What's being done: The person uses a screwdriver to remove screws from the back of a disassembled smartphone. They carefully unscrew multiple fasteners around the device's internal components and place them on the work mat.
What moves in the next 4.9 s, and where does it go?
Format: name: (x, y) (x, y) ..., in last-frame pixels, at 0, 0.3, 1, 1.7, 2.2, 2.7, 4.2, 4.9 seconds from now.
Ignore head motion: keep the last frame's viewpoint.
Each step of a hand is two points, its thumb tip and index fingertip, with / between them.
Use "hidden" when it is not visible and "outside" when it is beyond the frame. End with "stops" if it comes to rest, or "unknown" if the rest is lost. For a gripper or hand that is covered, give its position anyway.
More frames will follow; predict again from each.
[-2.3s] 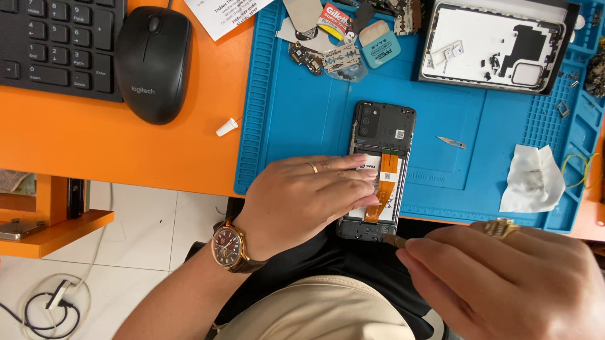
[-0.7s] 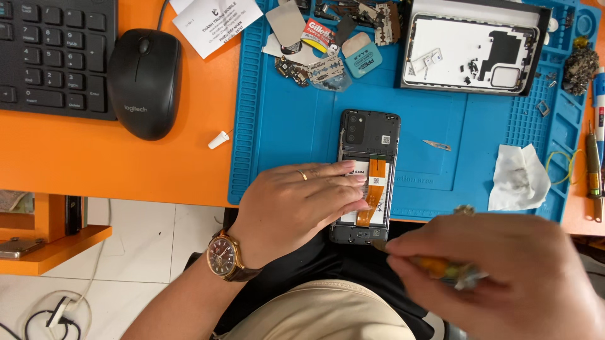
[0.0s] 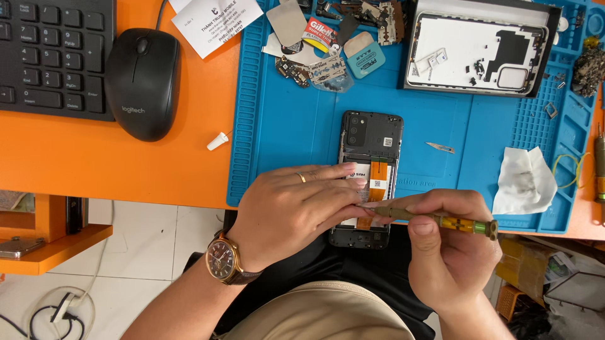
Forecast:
olive and yellow precision screwdriver: (439, 221) (444, 221) (444, 218) (491, 180) (479, 160) (480, 158) (419, 141) (396, 219)
left hand: (363, 213)/(361, 193) (365, 212)/(360, 195) (358, 206)/(358, 198) (367, 215)/(357, 202) (369, 217)/(355, 198) (371, 216)/(354, 198) (366, 210)/(352, 198) (361, 203)/(348, 194)
right hand: (424, 217)/(414, 208) (427, 217)/(422, 208) (427, 215)/(414, 208) (476, 168)/(474, 164) (464, 149)/(468, 147) (465, 145)/(469, 145) (426, 151)/(458, 141) (410, 227)/(415, 221)

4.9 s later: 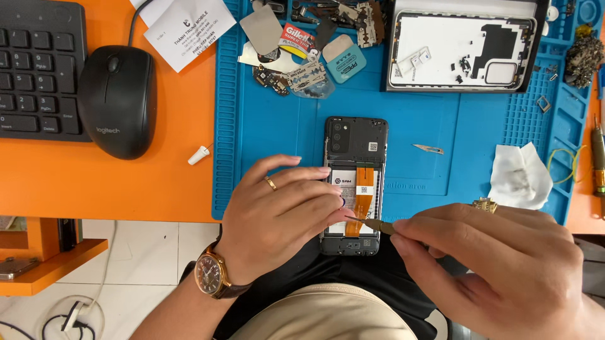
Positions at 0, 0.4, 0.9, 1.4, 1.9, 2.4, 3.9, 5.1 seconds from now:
olive and yellow precision screwdriver: (386, 228) (381, 226) (382, 225) (455, 168) (451, 136) (433, 121) (576, 80) (561, 69)
left hand: (352, 210)/(337, 202) (355, 219)/(337, 205) (356, 222)/(338, 206) (372, 239)/(350, 161) (376, 234)/(353, 155) (374, 233)/(350, 155) (377, 238)/(360, 157) (377, 240)/(358, 158)
right hand: (400, 235)/(404, 230) (394, 234)/(402, 229) (395, 231)/(400, 228) (438, 180)/(437, 159) (437, 135)/(437, 131) (402, 135)/(442, 122) (565, 69)/(561, 72) (549, 58)/(549, 61)

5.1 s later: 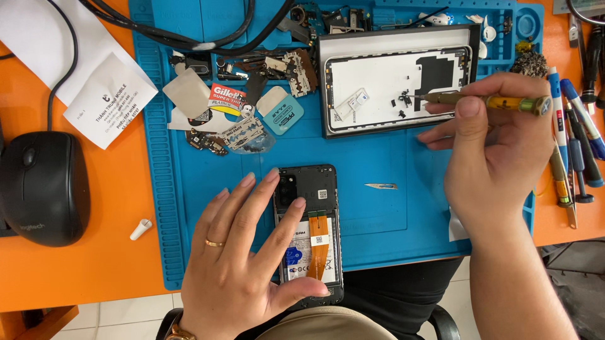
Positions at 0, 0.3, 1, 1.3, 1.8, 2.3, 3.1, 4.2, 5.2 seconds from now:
olive and yellow precision screwdriver: (484, 101) (495, 99) (358, 253) (358, 257) (358, 258) (361, 260) (358, 262) (393, 233) (328, 172)
left hand: (329, 290)/(304, 203) (320, 295)/(304, 205) (292, 264)/(287, 246) (286, 263)/(281, 244) (285, 261)/(279, 244) (285, 262)/(281, 246) (282, 261)/(283, 247) (276, 259)/(283, 250) (288, 263)/(284, 260)
right hand: (470, 94)/(475, 91) (478, 89)/(489, 89) (347, 259)/(350, 240) (349, 262)/(354, 241) (345, 263)/(353, 241) (352, 264)/(357, 242) (347, 263)/(355, 248) (370, 227)/(392, 211) (330, 199)/(309, 171)

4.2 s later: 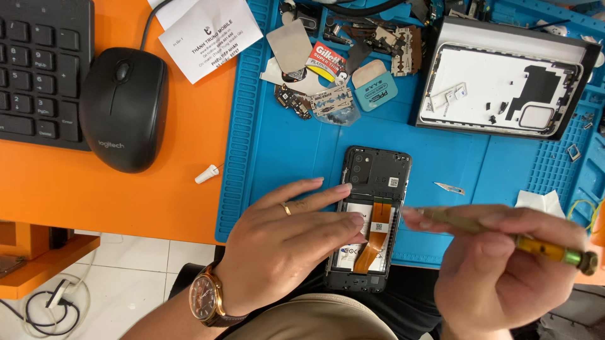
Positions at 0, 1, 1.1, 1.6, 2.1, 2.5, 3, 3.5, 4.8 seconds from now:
olive and yellow precision screwdriver: (506, 238) (420, 163) (414, 157) (404, 162) (465, 256) (458, 248) (519, 179) (494, 171) (457, 149)
left hand: (350, 238)/(358, 231) (361, 244)/(362, 240) (362, 245)/(364, 239) (370, 247)/(371, 242) (359, 244)/(361, 232) (360, 243)/(359, 233) (365, 247)/(369, 234) (367, 249)/(371, 232) (371, 251)/(373, 240)
right hand: (488, 227)/(498, 216) (419, 191)/(404, 157) (398, 177)/(475, 171) (413, 162)/(460, 192) (465, 258)/(445, 240) (458, 251)/(442, 234) (508, 172)/(498, 164) (486, 164)/(474, 159) (453, 171)/(422, 134)

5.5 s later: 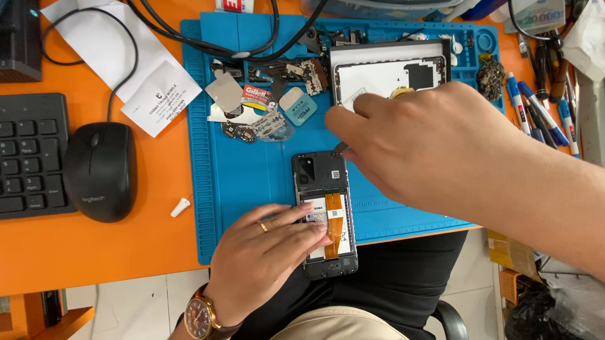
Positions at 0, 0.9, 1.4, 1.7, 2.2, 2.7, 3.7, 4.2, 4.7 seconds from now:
olive and yellow precision screwdriver: (340, 148) (397, 232) (392, 236) (393, 232) (390, 234) (358, 149) (313, 145) (349, 162) (392, 234)
left hand: (322, 246)/(320, 233) (323, 242)/(316, 230) (320, 240)/(314, 227) (313, 238)/(314, 227) (308, 235)/(316, 226) (327, 243)/(316, 232) (331, 249)/(313, 238) (329, 248)/(310, 236) (321, 242)/(311, 234)
right hand: (352, 145)/(365, 133) (390, 235)/(387, 226) (383, 237)/(383, 228) (379, 235)/(381, 225) (373, 234)/(376, 225) (336, 147)/(340, 152) (313, 158)/(332, 128) (340, 167)/(330, 145) (371, 234)/(385, 224)

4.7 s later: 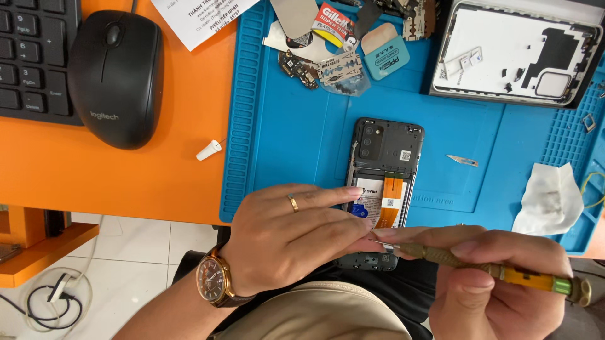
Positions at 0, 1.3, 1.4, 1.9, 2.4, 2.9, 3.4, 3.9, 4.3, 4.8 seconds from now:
olive and yellow precision screwdriver: (490, 268) (484, 259) (482, 261) (479, 263) (476, 263) (471, 266) (478, 264) (503, 150) (483, 127) (451, 132)
left hand: (373, 240)/(364, 228) (371, 237)/(368, 224) (367, 234)/(367, 224) (367, 234)/(367, 226) (367, 236)/(363, 225) (369, 233)/(365, 227) (371, 235)/(365, 223) (379, 230)/(360, 223) stops
right hand: (466, 263)/(472, 247) (464, 250)/(468, 232) (463, 255)/(463, 236) (457, 251)/(461, 238) (452, 254)/(456, 237) (443, 256)/(449, 242) (451, 250)/(458, 239) (480, 141)/(477, 134) (455, 113)/(462, 118) (421, 125)/(423, 133)

